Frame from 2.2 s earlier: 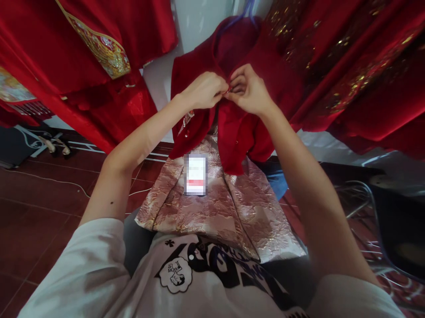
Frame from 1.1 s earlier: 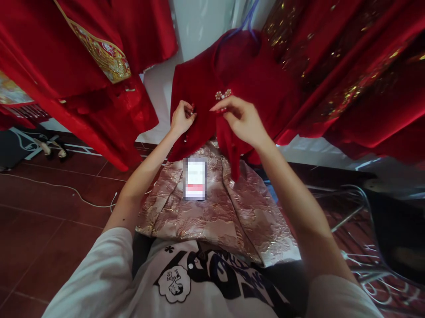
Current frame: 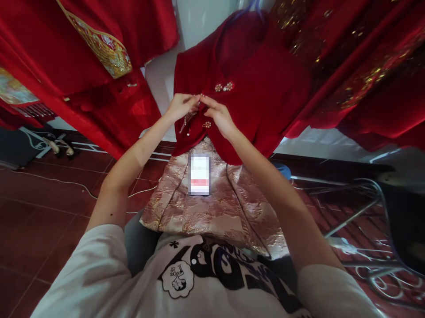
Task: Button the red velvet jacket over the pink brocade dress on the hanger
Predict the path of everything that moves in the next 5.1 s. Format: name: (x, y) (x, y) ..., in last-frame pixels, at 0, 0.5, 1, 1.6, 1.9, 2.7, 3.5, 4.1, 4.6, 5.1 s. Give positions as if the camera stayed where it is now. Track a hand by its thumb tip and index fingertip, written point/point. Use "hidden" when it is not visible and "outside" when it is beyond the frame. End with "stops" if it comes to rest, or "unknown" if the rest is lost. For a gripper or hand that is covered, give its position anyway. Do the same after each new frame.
left hand: (202, 98)/(199, 102) (197, 100)/(195, 99) (195, 108)/(195, 103) (198, 109)/(194, 104) (193, 105)/(191, 100) (189, 130)/(188, 126) (191, 135)/(195, 129) (196, 138)/(192, 136) (195, 136)/(199, 133) (201, 136)/(200, 132)
right hand: (198, 112)/(192, 98) (201, 118)/(190, 103) (200, 121)/(190, 108) (202, 119)/(193, 108) (210, 121)/(201, 112) (205, 141)/(210, 137) (209, 134)/(215, 131) (213, 128)/(218, 128) (197, 136)/(204, 135) (199, 134)/(205, 134)

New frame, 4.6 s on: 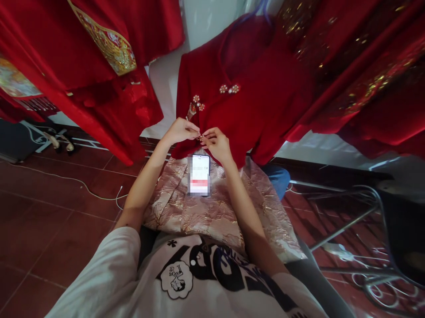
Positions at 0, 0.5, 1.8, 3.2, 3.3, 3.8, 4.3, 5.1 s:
left hand: (197, 136)/(201, 133) (203, 136)/(202, 133) (197, 138)/(198, 138) (208, 135)/(205, 136) (210, 134)/(206, 135) (209, 106)/(208, 113) unknown
right hand: (199, 136)/(206, 135) (201, 134)/(207, 135) (203, 139)/(201, 139) (204, 145)/(211, 133) (206, 145)/(211, 133) (217, 142)/(218, 135) (220, 148)/(219, 141) (243, 153)/(244, 142)

